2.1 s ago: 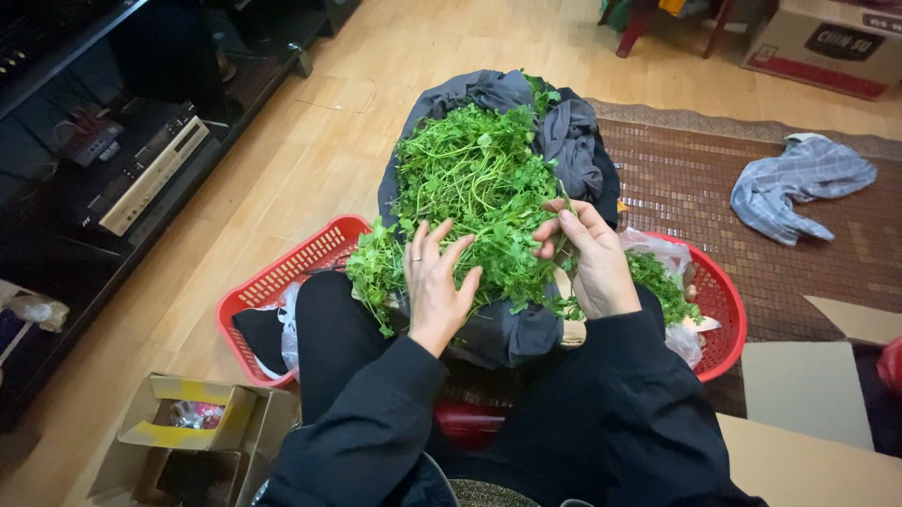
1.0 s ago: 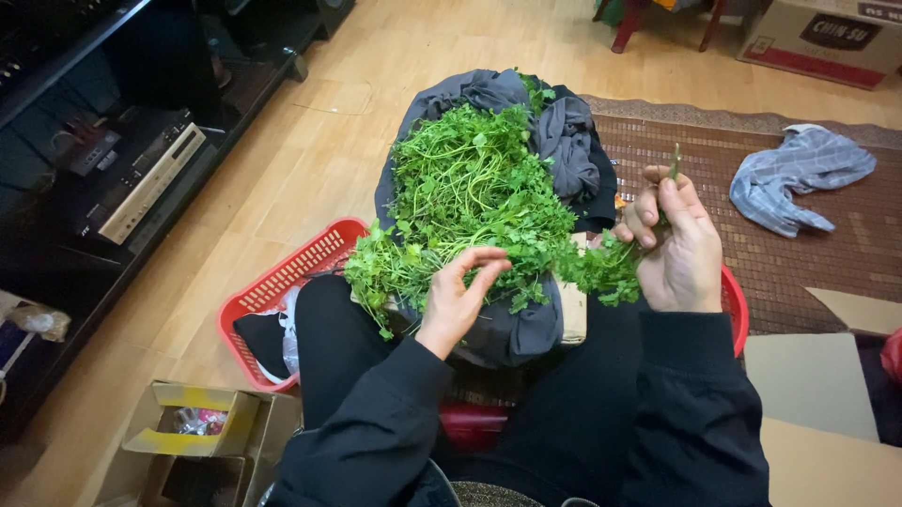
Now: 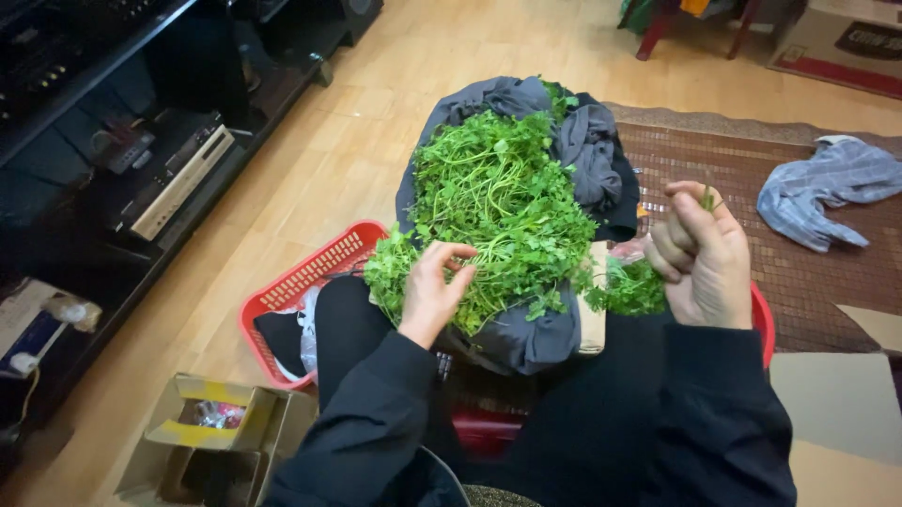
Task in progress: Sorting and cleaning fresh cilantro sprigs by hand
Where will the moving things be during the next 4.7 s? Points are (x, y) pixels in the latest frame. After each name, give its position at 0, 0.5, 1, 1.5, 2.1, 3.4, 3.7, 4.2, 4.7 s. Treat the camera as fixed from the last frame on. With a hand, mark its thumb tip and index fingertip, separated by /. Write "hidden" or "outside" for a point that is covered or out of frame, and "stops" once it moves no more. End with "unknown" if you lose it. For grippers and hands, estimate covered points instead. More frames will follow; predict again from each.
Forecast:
bunch of cilantro sprigs: (645, 275) (651, 272) (651, 275) (655, 279) (535, 253) (542, 273) (530, 270) stops
left hand: (471, 271)/(473, 258) (476, 262)/(477, 249) (486, 243)/(480, 245) (483, 231)/(479, 228) (502, 253)/(496, 248) (466, 239)/(462, 237) (502, 257)/(497, 252) (509, 263)/(502, 241) (517, 260)/(511, 247)
right hand: (684, 200)/(675, 191) (712, 193)/(689, 196) (709, 194)/(688, 199) (707, 196)/(686, 197) (534, 249)/(538, 225) (544, 268)/(539, 252) (530, 267)/(523, 235) (536, 258)/(534, 250) (533, 265)/(528, 255)

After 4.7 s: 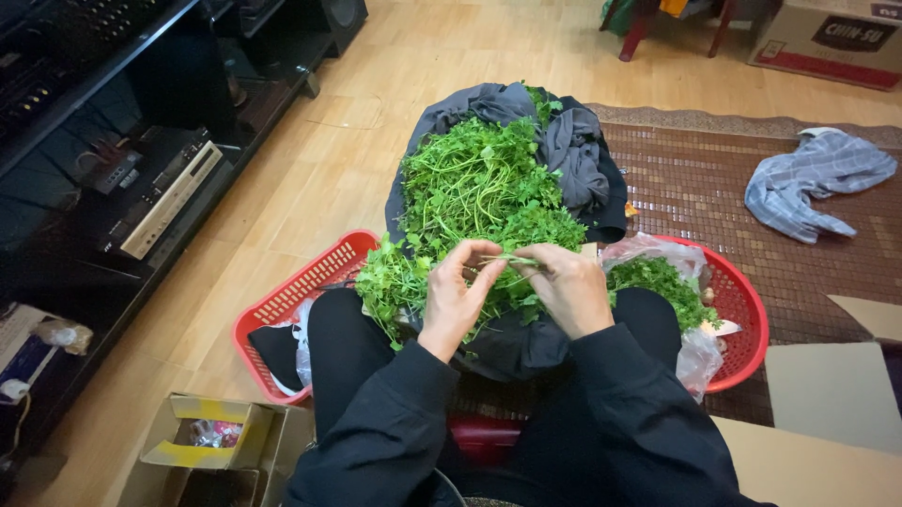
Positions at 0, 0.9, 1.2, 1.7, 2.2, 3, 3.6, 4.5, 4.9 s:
bunch of cilantro sprigs: (519, 275) (613, 269) (628, 263) (632, 253) (549, 294) (607, 279) (636, 273) (630, 270) (560, 285)
left hand: (506, 263)/(499, 251) (419, 254)/(412, 242) (446, 250)/(450, 233) (447, 242)/(452, 236) (509, 281)/(526, 255) (463, 239)/(467, 229) (497, 235)/(489, 208) (474, 220)/(466, 213) (491, 252)/(485, 242)
right hand: (522, 268)/(516, 259) (616, 213)/(607, 213) (651, 201)/(631, 207) (651, 199)/(632, 213) (538, 241)/(527, 232) (628, 203)/(607, 223) (681, 193)/(658, 215) (673, 194)/(649, 219) (547, 241)/(548, 234)

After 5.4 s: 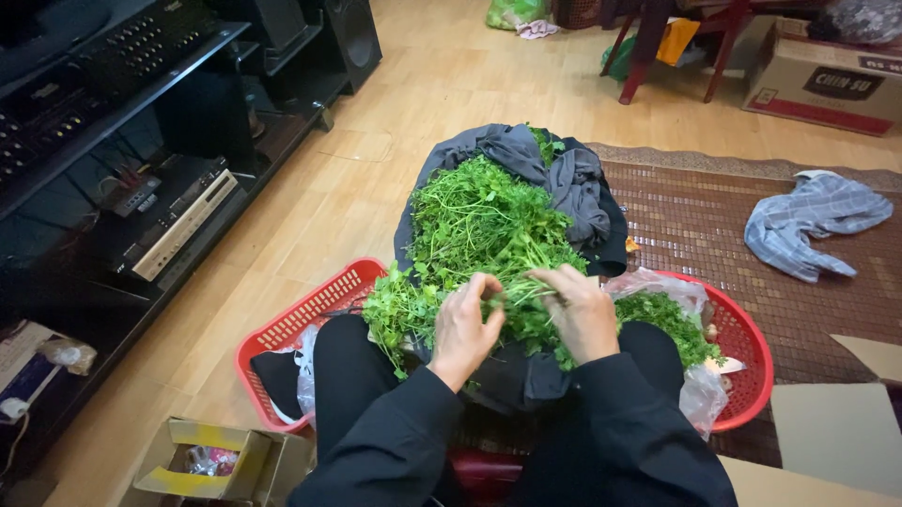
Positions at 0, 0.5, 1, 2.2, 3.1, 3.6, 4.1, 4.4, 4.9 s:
bunch of cilantro sprigs: (538, 310) (562, 303) (555, 299) (623, 293) (602, 309) (615, 305) (627, 301) (636, 294) (636, 285)
left hand: (499, 309)/(499, 293) (505, 298)/(499, 290) (504, 282)/(507, 280) (504, 258)/(500, 224) (603, 221)/(611, 204) (620, 139)/(633, 45) (580, 146)/(584, 65) (462, 188)/(460, 155) (417, 226)/(414, 198)
right hand: (541, 297)/(530, 276) (564, 272)/(559, 260) (555, 270)/(549, 259) (628, 236)/(613, 234) (591, 256)/(578, 256) (614, 242)/(596, 244) (642, 232)/(617, 231) (653, 223)/(628, 223) (691, 220)/(667, 234)

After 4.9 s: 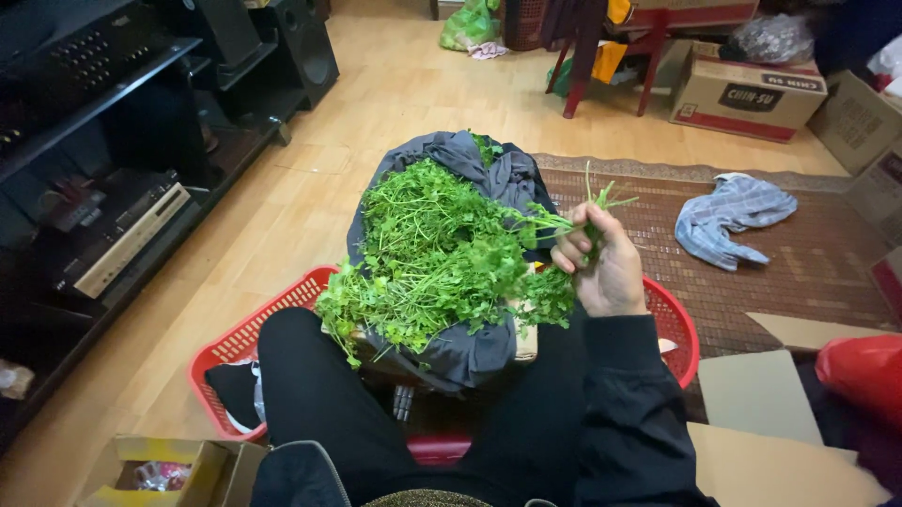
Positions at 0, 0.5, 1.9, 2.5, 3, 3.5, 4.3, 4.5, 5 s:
bunch of cilantro sprigs: (557, 265) (556, 264) (517, 271) (526, 283) (519, 288) (483, 292) (578, 321) (577, 321) (551, 289)
left hand: (356, 216)/(352, 190) (427, 222)/(421, 178) (437, 264)/(425, 271) (448, 278)/(445, 268) (462, 301)/(458, 280) (413, 274)/(398, 271) (532, 341)/(523, 313) (530, 342)/(522, 312) (536, 335)/(523, 321)
right hand: (597, 205)/(579, 218) (622, 212)/(616, 239) (595, 227)/(589, 250) (584, 224)/(585, 249) (564, 219)/(571, 252) (531, 224)/(535, 264) (669, 225)/(635, 263) (670, 227)/(641, 262) (630, 211)/(600, 248)

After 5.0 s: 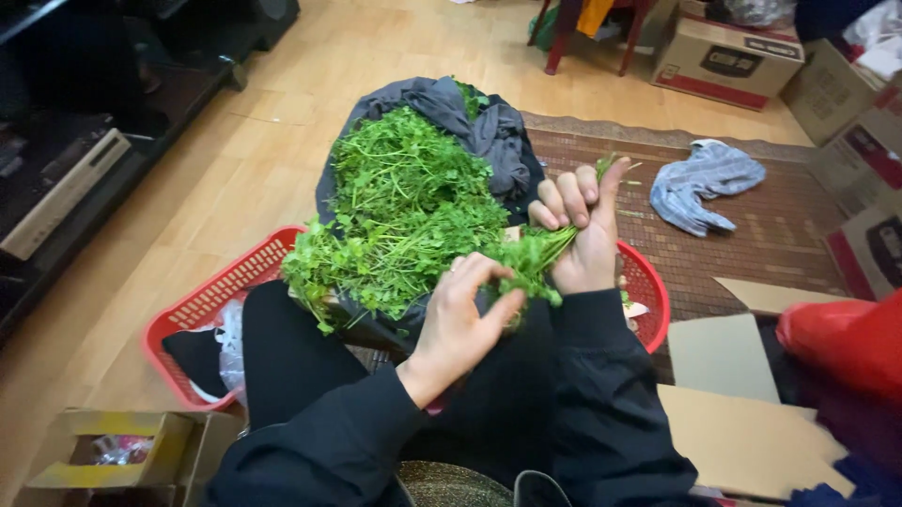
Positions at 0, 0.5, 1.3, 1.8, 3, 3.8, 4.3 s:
bunch of cilantro sprigs: (543, 249) (527, 256) (576, 249) (552, 258) (478, 255) (582, 235) (587, 235)
left hand: (525, 298)/(512, 283) (481, 265)/(487, 269) (409, 239)/(401, 244) (416, 237)/(409, 233) (430, 245)/(429, 233) (426, 261)/(425, 254) (418, 240)/(412, 235)
right hand: (633, 165)/(597, 205) (619, 164)/(585, 205) (647, 166)/(650, 210) (585, 161)/(583, 200) (455, 255)/(441, 230) (615, 161)/(598, 161) (630, 165)/(614, 173)

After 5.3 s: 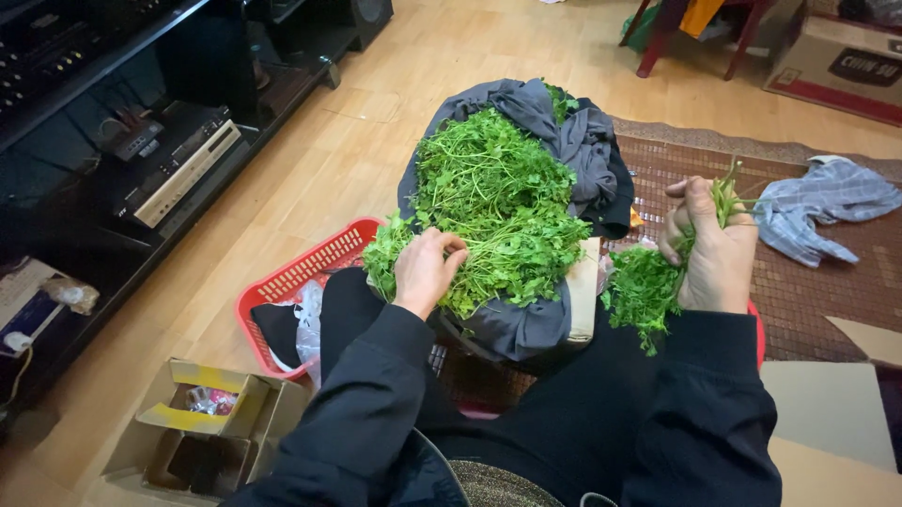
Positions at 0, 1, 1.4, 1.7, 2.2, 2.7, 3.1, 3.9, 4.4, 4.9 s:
bunch of cilantro sprigs: (662, 270) (567, 272) (545, 264) (546, 263) (543, 263) (543, 265) (569, 274) (577, 277) (572, 277) (567, 274)
left hand: (463, 253)/(459, 253) (479, 227)/(476, 227) (506, 240)/(498, 234) (501, 276)/(505, 258) (509, 250)/(504, 234) (516, 247)/(498, 223) (530, 237)/(515, 202) (546, 270)/(552, 268) (548, 266)/(547, 256) (532, 257)/(538, 250)
right hand: (698, 179)/(680, 195) (541, 238)/(535, 211) (531, 252)/(529, 234) (534, 244)/(529, 232) (530, 242)/(532, 234) (530, 247)/(524, 234) (564, 217)/(553, 213) (586, 205)/(591, 202) (580, 206)/(587, 204) (583, 211)/(588, 207)

